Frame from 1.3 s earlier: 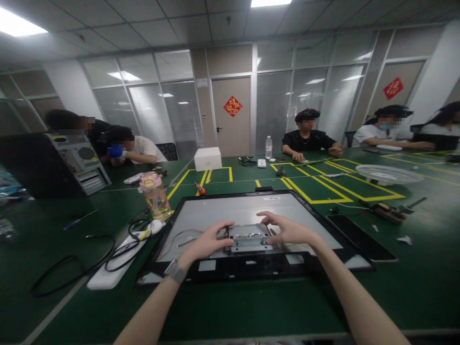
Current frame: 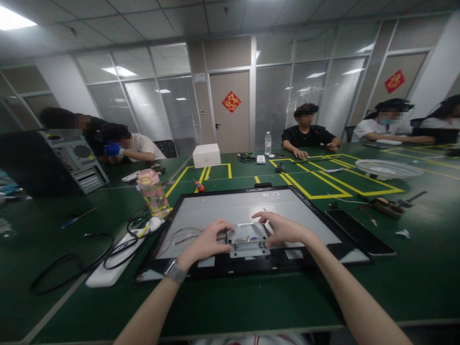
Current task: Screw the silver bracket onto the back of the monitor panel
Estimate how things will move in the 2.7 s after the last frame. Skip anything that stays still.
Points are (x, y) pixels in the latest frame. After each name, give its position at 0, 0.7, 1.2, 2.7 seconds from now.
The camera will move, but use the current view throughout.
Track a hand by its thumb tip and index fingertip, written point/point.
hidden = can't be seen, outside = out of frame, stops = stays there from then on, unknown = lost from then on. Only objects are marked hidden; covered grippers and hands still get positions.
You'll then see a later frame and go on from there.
left hand: (229, 248)/(235, 233) (232, 249)/(237, 251) (230, 247)/(234, 255) (259, 254)/(256, 252)
right hand: (269, 247)/(253, 218) (268, 236)/(260, 222) (305, 224)/(298, 222) (296, 233)/(288, 228)

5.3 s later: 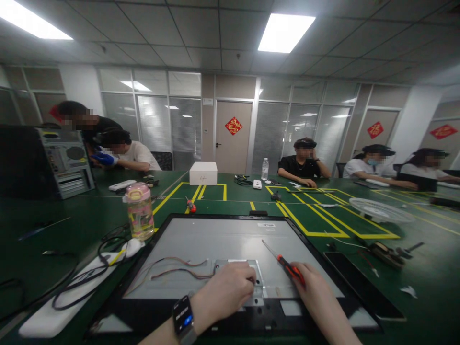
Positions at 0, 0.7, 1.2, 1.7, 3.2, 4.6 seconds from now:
orange and black screwdriver: (285, 264) (230, 229) (245, 250) (246, 253) (247, 255) (246, 262)
left hand: (250, 291)/(251, 295) (232, 233)/(235, 213) (247, 243)/(244, 226) (248, 247)/(249, 230) (249, 248)/(248, 231) (250, 256)/(253, 252)
right hand: (295, 273)/(287, 268) (255, 257)/(251, 229) (262, 299)/(248, 259) stops

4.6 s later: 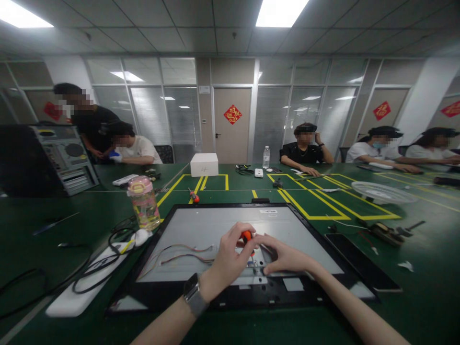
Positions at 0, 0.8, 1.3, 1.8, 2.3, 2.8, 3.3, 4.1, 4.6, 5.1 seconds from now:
left hand: (253, 241)/(255, 237) (252, 234)/(263, 226) (248, 229)/(257, 226) (248, 226)/(254, 222) (243, 228)/(248, 224) (240, 228)/(243, 223) (249, 227)/(253, 224) (252, 224)/(259, 222) (246, 224)/(254, 222) (253, 229)/(259, 226)

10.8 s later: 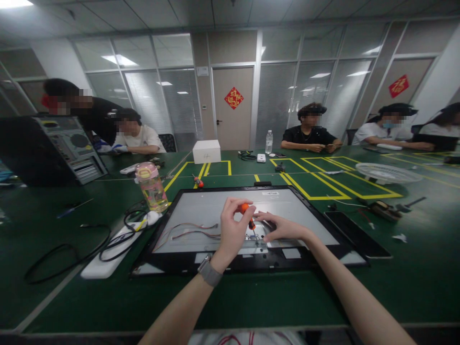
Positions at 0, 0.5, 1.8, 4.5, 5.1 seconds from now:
left hand: (252, 206)/(253, 205) (248, 204)/(255, 199) (251, 206)/(258, 204) (246, 205)/(257, 200) (247, 202)/(252, 195)
right hand: (263, 243)/(253, 223) (264, 243)/(253, 223) (263, 243)/(253, 223) (268, 201)/(266, 199) (262, 218)/(256, 211)

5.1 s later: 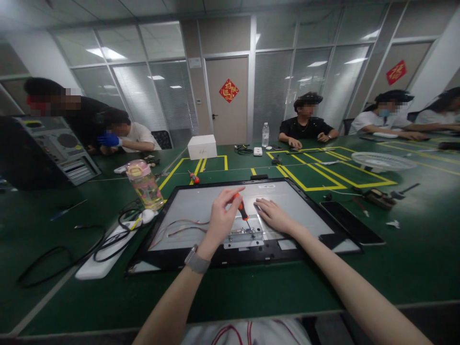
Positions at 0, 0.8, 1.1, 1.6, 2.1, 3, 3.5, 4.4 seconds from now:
left hand: (241, 197)/(246, 189) (247, 201)/(248, 195) (239, 198)/(249, 190) (245, 198)/(248, 199) (238, 197)/(247, 193) (248, 203)/(251, 199) (240, 198)/(248, 193) (244, 202)/(250, 194)

